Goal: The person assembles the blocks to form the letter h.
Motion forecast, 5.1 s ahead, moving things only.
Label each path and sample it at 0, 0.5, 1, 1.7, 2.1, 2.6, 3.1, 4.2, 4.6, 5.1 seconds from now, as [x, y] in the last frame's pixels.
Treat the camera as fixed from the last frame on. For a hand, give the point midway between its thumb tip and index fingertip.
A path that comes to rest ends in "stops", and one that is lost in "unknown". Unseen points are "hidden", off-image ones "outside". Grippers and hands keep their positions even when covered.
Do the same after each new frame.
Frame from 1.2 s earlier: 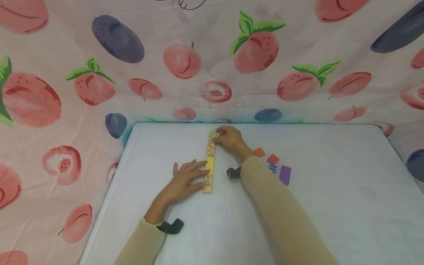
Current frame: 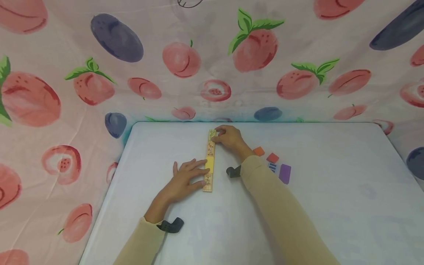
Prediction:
right hand: [215, 134] [215, 134] [216, 132] [216, 133] [217, 130] [225, 133] [244, 170] [257, 176] [257, 177] [252, 176]

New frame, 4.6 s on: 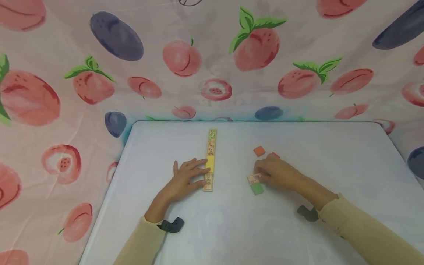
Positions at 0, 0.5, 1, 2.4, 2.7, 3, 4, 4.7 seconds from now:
wooden block with pink picture: [254, 178] [252, 174] [243, 181] [248, 181] stops
right hand: [258, 177] [253, 176] [244, 182] [248, 178] [248, 178] [249, 178] [251, 184] [251, 184]

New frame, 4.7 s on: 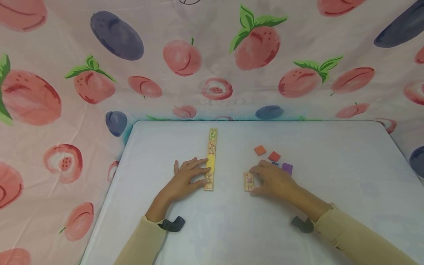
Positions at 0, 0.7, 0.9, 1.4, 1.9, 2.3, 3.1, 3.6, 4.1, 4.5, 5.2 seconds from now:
purple rectangular block: [288, 169] [288, 169] [288, 169] [288, 169] [288, 169] [286, 173] [288, 173] [285, 172] [278, 164] [267, 161] [254, 159]
right hand: [251, 183] [253, 179] [258, 172] [276, 166] [285, 169] [286, 170] [286, 171] [284, 165] [277, 158] [266, 154] [254, 154]

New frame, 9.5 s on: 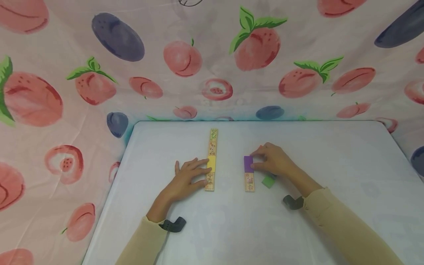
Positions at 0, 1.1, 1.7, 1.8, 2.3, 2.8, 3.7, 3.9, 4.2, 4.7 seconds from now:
blue striped block: [275, 174] [275, 174] [275, 174] [275, 174] [276, 172] [277, 171] [279, 172] [279, 172] [276, 169] [268, 163]
right hand: [252, 162] [252, 161] [261, 160] [264, 161] [277, 166] [279, 169] [280, 172] [280, 172] [278, 169] [270, 164]

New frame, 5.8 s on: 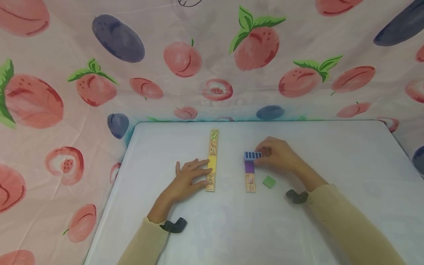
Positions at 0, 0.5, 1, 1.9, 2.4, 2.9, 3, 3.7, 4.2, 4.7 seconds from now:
blue striped block: [253, 156] [241, 154] [232, 155] [226, 156] stops
right hand: [255, 158] [244, 155] [233, 156] [228, 158] [227, 157] [228, 155] [229, 155] [229, 152] [230, 152] [232, 150]

